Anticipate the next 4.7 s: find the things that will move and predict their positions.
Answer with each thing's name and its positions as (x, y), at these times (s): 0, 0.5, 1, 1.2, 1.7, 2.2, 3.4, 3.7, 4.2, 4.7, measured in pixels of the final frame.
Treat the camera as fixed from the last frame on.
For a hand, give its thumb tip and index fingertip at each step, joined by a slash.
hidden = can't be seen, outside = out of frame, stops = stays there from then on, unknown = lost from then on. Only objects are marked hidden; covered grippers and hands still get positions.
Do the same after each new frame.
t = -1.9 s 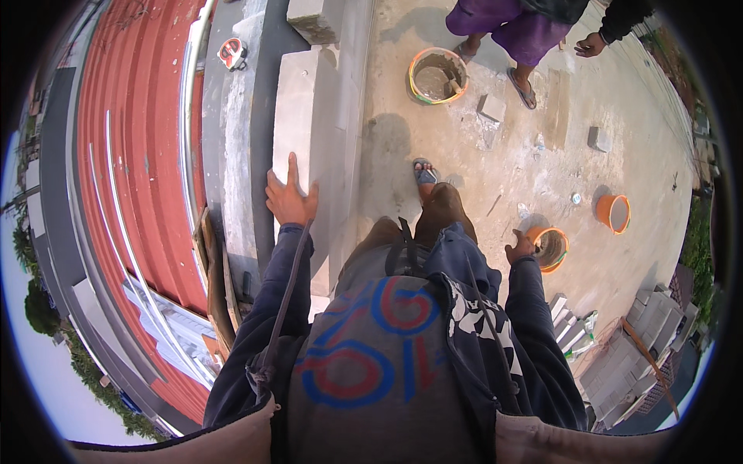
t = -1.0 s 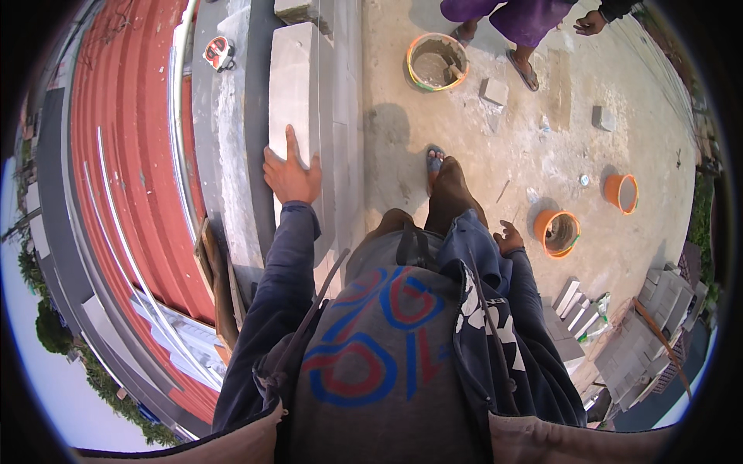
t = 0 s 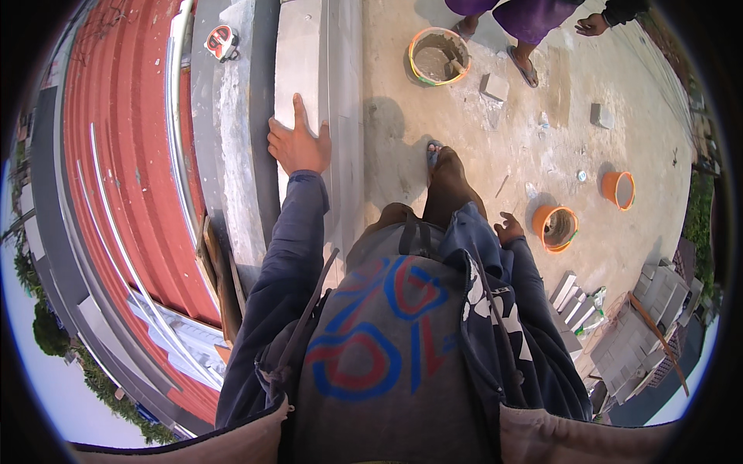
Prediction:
long pale concrete block: (302, 79) (308, 95) (306, 118) (304, 117) (308, 152) stops
hammer with orange and black handle: hidden hidden hidden hidden outside outside (415, 147) (245, 437) (278, 359) (294, 330)
left hand: (322, 125)/(297, 93) (316, 121)/(290, 99) (305, 178)/(280, 158) (306, 176)/(281, 158) (310, 211)/(291, 198) (122, 103)/(228, 88) (301, 242)/(302, 251) (306, 214)/(298, 221) (312, 211)/(297, 222) (384, 298)/(371, 286)
right hand: (494, 225)/(502, 213) (494, 218)/(502, 203) (495, 238)/(499, 227) (496, 232)/(498, 221) (437, 116)/(434, 103) outside (458, 112)/(446, 100) (356, 176)/(339, 133) (368, 195)/(343, 180) (378, 185)/(355, 167)

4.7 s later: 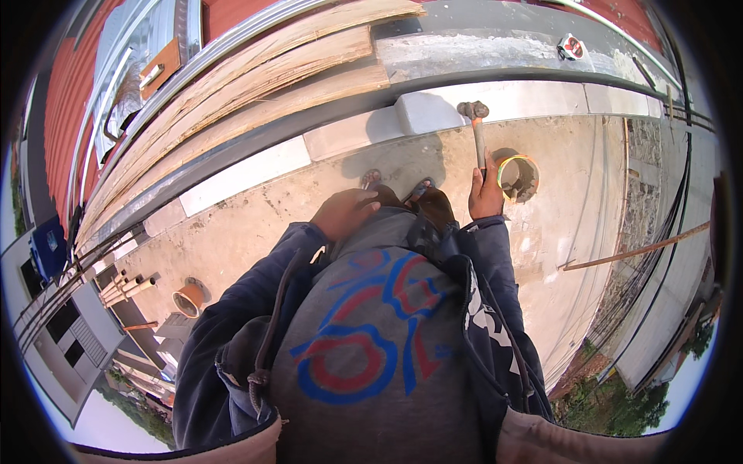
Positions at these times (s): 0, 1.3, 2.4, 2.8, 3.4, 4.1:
hammer with orange and black handle: (481, 157) (518, 128) (537, 109) (565, 129) (591, 132) (604, 140)
left hand: (375, 207)/(371, 188) (417, 134)/(394, 97) (420, 120)/(400, 106) (416, 122)/(394, 110) (412, 123)/(392, 111) (415, 119)/(395, 120)
right hand: (479, 171)/(489, 150) (499, 170)/(493, 145) (517, 165)/(520, 140) (529, 165)/(531, 139) (546, 161)/(554, 137) (538, 153)/(531, 125)

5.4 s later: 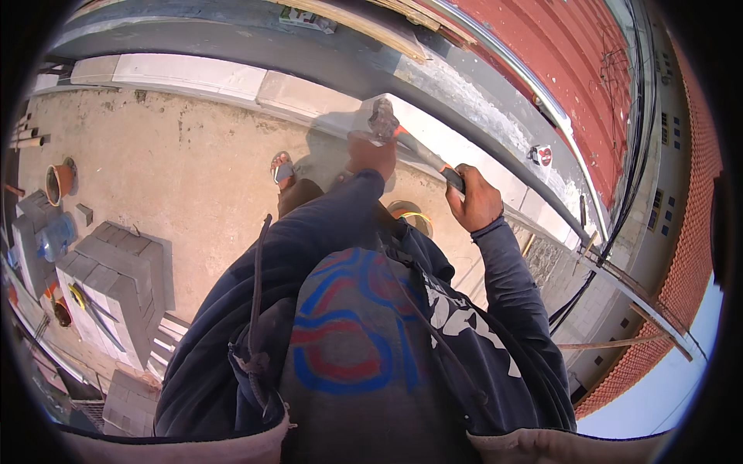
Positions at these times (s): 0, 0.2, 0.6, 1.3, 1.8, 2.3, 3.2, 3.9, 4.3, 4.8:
long pale concrete block: (432, 137) (435, 148) (419, 139) (459, 150) (451, 141) (452, 139) (454, 156) (434, 145) stops
hammer with orange and black handle: (433, 160) (463, 233) (422, 273) (422, 243) (469, 219) (469, 219) (511, 249) (503, 219) (457, 196) (431, 185)
left hand: (391, 135)/(362, 135) (375, 124)/(349, 132) (360, 114)/(335, 125) (442, 169)/(477, 158) (432, 158)/(468, 150) (431, 156)/(468, 149) (437, 176)/(472, 164) (371, 123)/(386, 98) (378, 125)/(391, 101) (379, 113)/(390, 95)
right hand: (448, 185)/(454, 169) (451, 252)/(454, 250) (401, 281)/(398, 288) (411, 236)/(402, 235) (454, 206)/(451, 202) (454, 207)/(454, 200) (477, 251)/(481, 253) (470, 233)/(469, 236) (435, 217)/(440, 222) (409, 199)/(414, 204)

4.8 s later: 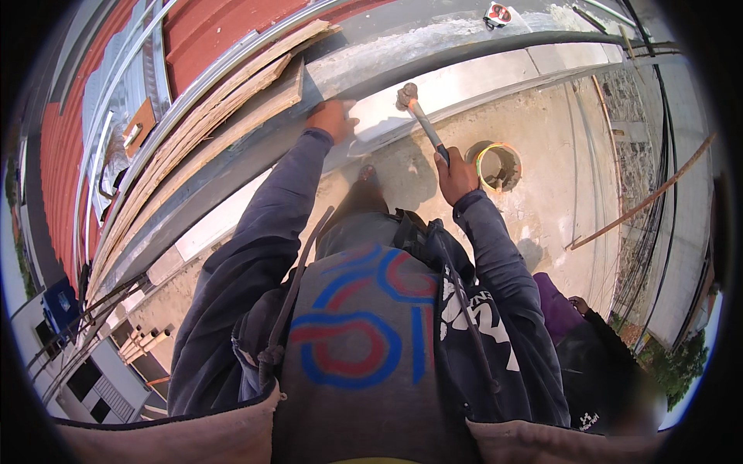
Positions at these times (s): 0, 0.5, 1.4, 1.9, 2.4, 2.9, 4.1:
hammer with orange and black handle: (433, 137) (410, 141) (402, 170) (435, 93) (346, 36) stops
left hand: (357, 122)/(351, 102) (346, 117)/(345, 97) (358, 116)/(357, 98) (357, 119)/(352, 102) (330, 144)/(323, 130) (230, 319)/(326, 300) (576, 390)/(568, 375)
right hand: (437, 158)/(448, 156) (411, 165)/(420, 165) (397, 186)/(404, 189) (416, 104)/(429, 100) (366, 75)/(378, 61) (509, 214)/(508, 202) (532, 273)/(532, 271)

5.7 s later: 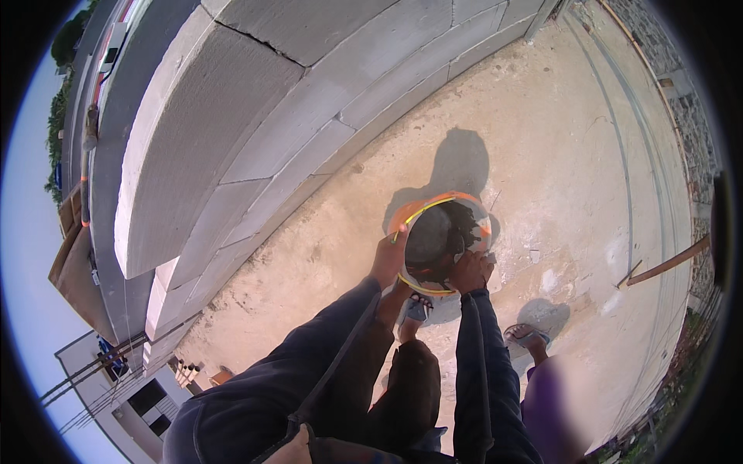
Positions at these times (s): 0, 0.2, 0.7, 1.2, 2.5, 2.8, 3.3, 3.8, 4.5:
orange mortar bucket with yellow handle: (441, 244) (378, 347) outside (176, 456) (175, 388) (191, 400) (198, 394) (153, 365) (154, 355)
mortar trowel with wooden handle: (459, 255) (430, 320) (321, 448) (237, 446) (162, 262) (201, 238) (203, 255) (183, 331) (179, 354)
left hand: (401, 228)/(409, 238) (335, 313)/(355, 308) (194, 431)/(219, 421) (144, 423)/(159, 411) (176, 406)/(186, 398) (189, 428)/(199, 419) (190, 422)/(202, 412) (156, 372)/(170, 374) (160, 362)/(173, 360)
right hand: (449, 264)/(465, 261) (440, 332)/(443, 316) (355, 457)/(338, 445) (257, 459)/(242, 446) (173, 279)/(168, 263) (222, 255)/(211, 239) (229, 268)/(215, 255) (200, 334)/(192, 322) (182, 344)/(188, 344)

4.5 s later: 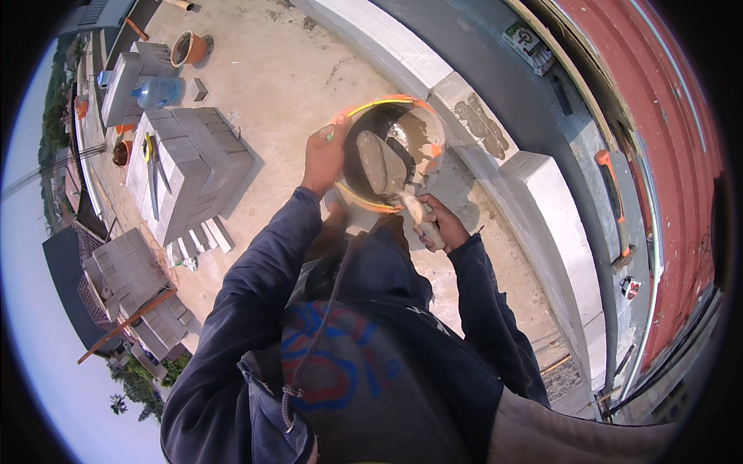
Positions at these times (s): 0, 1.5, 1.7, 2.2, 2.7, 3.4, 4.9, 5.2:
orange mortar bucket with yellow handle: (388, 153) (356, 143) (376, 139) (340, 125) (260, 122) (250, 116) (370, 175) (352, 146)
mortar trowel with wooden handle: (398, 189) (392, 166) (384, 178) (392, 157) (410, 44) (445, 83) (346, 204) (379, 171)
left hand: (342, 119)/(352, 139) (319, 115)/(318, 140) (352, 104)/(340, 132) (281, 108)/(298, 117) (219, 120)/(235, 125) (205, 113)/(221, 117) (358, 126)/(351, 141) (300, 105)/(315, 115)
right hand: (430, 216)/(417, 203) (402, 194)/(397, 174) (392, 197)/(390, 178) (415, 179)/(407, 165) (418, 69)/(428, 56) (444, 115)/(456, 98) (359, 227)/(350, 215) (378, 206)/(384, 193)

